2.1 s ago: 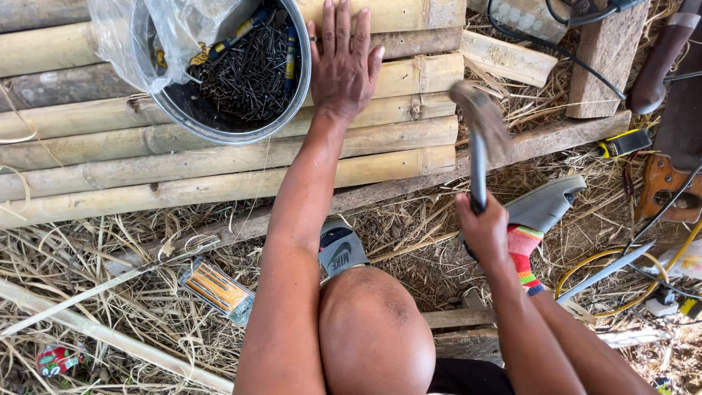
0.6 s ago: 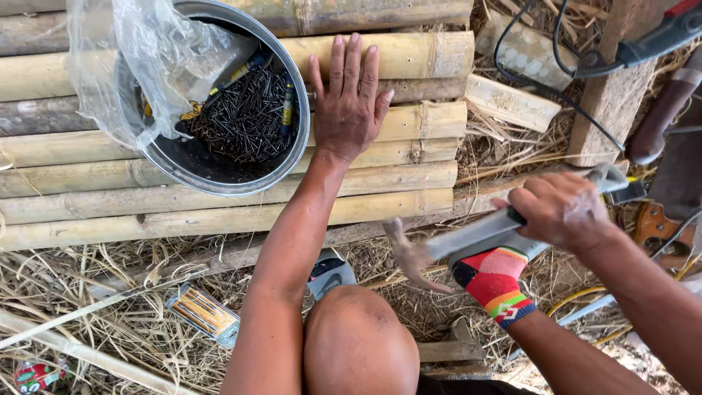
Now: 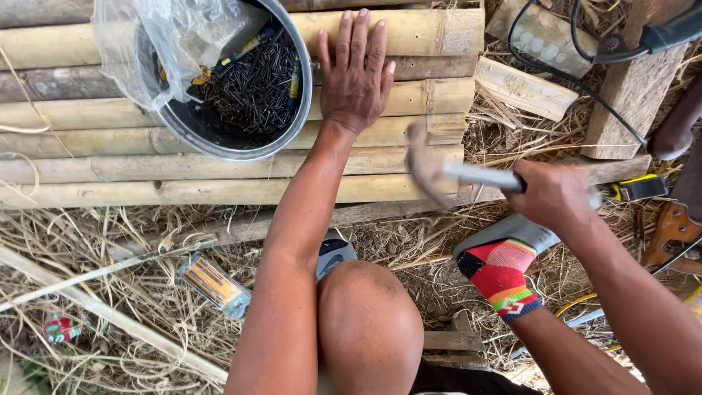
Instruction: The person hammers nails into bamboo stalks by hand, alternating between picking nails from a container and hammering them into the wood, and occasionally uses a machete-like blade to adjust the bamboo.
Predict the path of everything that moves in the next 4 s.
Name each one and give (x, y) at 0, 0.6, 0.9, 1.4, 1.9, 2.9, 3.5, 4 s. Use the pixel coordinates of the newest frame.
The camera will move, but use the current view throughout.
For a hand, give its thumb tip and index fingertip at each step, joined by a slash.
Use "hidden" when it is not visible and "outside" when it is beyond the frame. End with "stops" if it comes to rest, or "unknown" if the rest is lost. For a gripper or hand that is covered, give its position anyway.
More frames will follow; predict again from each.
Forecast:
claw hammer with grey and black handle: (477, 176) (456, 149) (460, 145) (455, 150) (447, 190) (456, 197) (452, 194) (451, 195)
small dark nail: hidden hidden hidden hidden hidden (268, 81) (400, 101) (411, 91)
left hand: (392, 64)/(381, 21) (400, 67)/(385, 23) (327, 101)/(325, 94) (265, 73)/(267, 71) (252, 70)/(261, 77) (261, 64)/(264, 66) (404, 112)/(408, 109) (415, 97)/(416, 93)
right hand: (504, 187)/(519, 186) (442, 193)/(447, 198) (434, 197)/(439, 199) (435, 204)/(444, 206) (430, 238)/(437, 241) stops

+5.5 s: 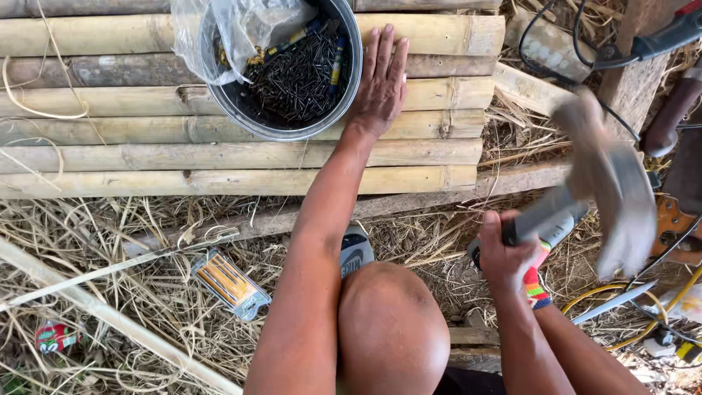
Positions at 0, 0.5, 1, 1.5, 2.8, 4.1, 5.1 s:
claw hammer with grey and black handle: (554, 208) (612, 220) (500, 165) (456, 154) (491, 172) (454, 183) (453, 184)
left hand: (398, 71)/(401, 37) (406, 73)/(408, 36) (405, 69)/(406, 33) (402, 70)/(408, 37) (404, 72)/(411, 38) (333, 68)/(333, 68) (438, 58)/(437, 53)
right hand: (491, 216)/(492, 224) (519, 197)/(526, 202) (464, 186)/(468, 201) (451, 194)/(457, 203) (461, 224)/(471, 235) (441, 225)/(449, 234) (439, 222)/(449, 235)

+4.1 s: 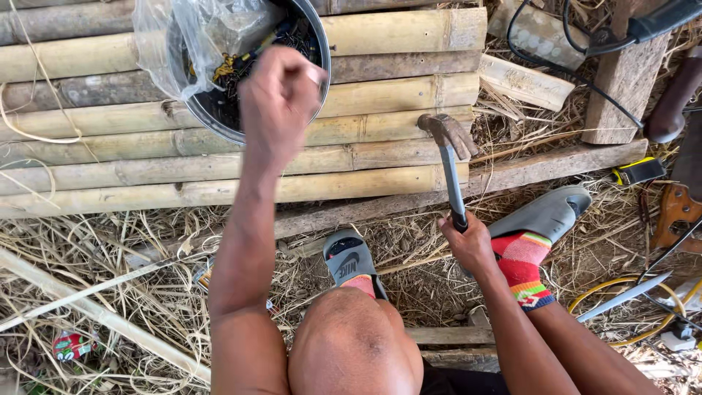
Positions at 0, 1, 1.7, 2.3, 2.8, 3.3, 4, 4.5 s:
claw hammer with grey and black handle: (452, 178) (450, 179) (450, 177) (487, 176) (546, 144) (489, 149) (478, 192) (487, 228)
left hand: (311, 73)/(311, 73) (423, 54)/(421, 48) (426, 59)/(427, 57) (394, 10)/outside (386, 4)/outside (383, 9)/outside (360, 207)/(345, 173) (333, 289)/(311, 260)
right hand: (441, 221)/(451, 229) (438, 218)/(450, 230) (439, 218)/(450, 230) (463, 212)/(471, 219) (481, 174)/(482, 191) (457, 178)/(466, 194) (460, 240)/(468, 252) (478, 266)/(487, 267)

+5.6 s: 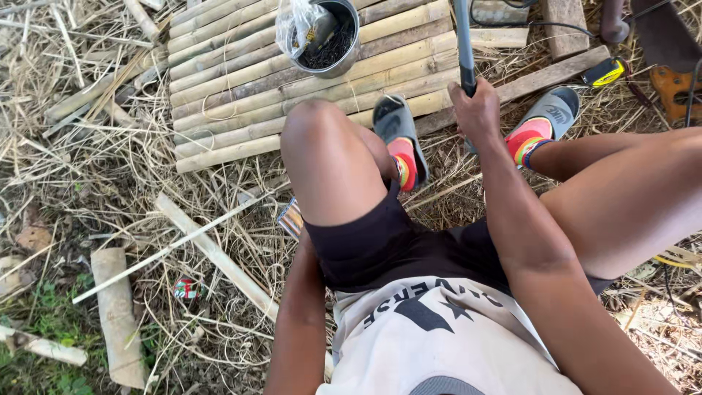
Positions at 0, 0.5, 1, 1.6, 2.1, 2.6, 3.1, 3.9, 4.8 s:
claw hammer with grey and black handle: (464, 44) (438, 38) (418, 79) (416, 74) (415, 70) (419, 80) (418, 78) (419, 86) (426, 83)
machete with brown wooden handle: (613, 16) (613, 16) (613, 16) (613, 16) (613, 16) (613, 16) (613, 16) (613, 16) (559, 28)
small dark nail: hidden hidden hidden hidden hidden (335, 26) (353, 46) hidden (357, 77)
left hand: (357, 157)/(349, 149) (339, 117)/(337, 115) (307, 67)/(308, 68) (309, 70)/(310, 70) (301, 76)/(300, 71) (341, 28)/(339, 27) (359, 46)/(358, 48) (309, 81)/(299, 75) (350, 80)/(350, 73)
right hand: (453, 85)/(462, 98) (438, 87)/(452, 92) (429, 131)/(439, 139) (425, 128)/(434, 137) (421, 129)/(429, 136) (419, 133)/(426, 142) (417, 134)/(425, 143) (418, 139)/(425, 147) (564, 55)/(576, 36)

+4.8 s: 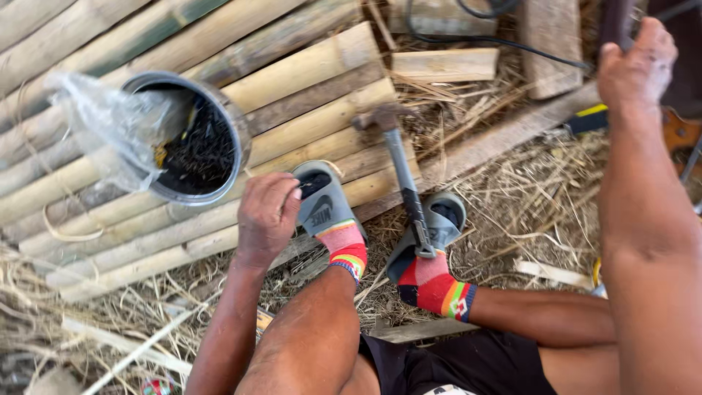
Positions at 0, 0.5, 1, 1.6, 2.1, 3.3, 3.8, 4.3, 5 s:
claw hammer with grey and black handle: (404, 176) (404, 176) (404, 176) (404, 176) (404, 176) (404, 176) (404, 176) (404, 176) (421, 177)
machete with brown wooden handle: (616, 20) (614, 96) (611, 204) (294, 347) (288, 310) (464, 317) (364, 392) (345, 256) (342, 120)
small dark nail: (303, 187) (295, 200) hidden hidden hidden hidden hidden hidden hidden
left hand: (293, 192)/(291, 183) (290, 207)/(289, 198) (349, 189)/(347, 180) (390, 245)/(387, 203) (335, 290)/(325, 230) (377, 287)/(367, 262) (330, 261)/(333, 243) (328, 261)/(301, 232) (320, 173)/(292, 158)
right hand: (612, 59)/(639, 32) (635, 76)/(664, 69) (605, 261)/(629, 252) (428, 252)/(395, 250) (353, 229)/(338, 230) (388, 191)/(366, 179) (348, 192)/(345, 188) (378, 194)/(374, 179) (422, 223)/(424, 220)

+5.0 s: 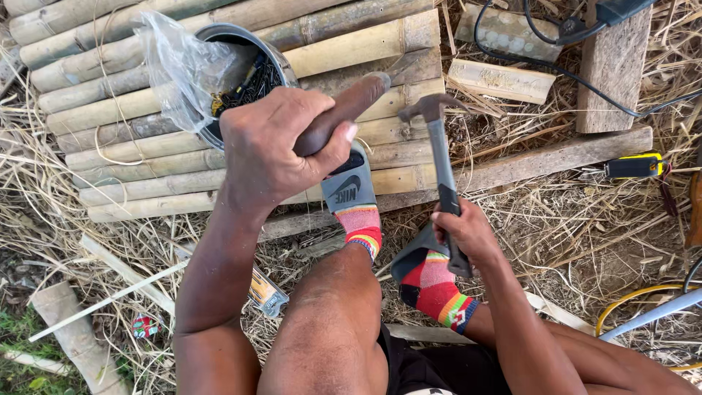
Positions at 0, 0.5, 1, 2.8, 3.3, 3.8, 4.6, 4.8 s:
claw hammer with grey and black handle: (443, 170) (470, 88) (471, 77) (482, 63) (457, 63) (440, 93) (450, 120) (455, 116)
machete with brown wooden handle: (378, 83) (370, 79) (365, 74) hidden hidden (331, 63) (373, 155) (373, 156)
right hand: (436, 218)/(439, 217) (492, 122)/(504, 115) (491, 110)/(503, 109) (476, 99)/(488, 104) (471, 108)/(482, 114) (438, 145)/(450, 139) (438, 166)/(448, 170) (439, 166)/(450, 170)

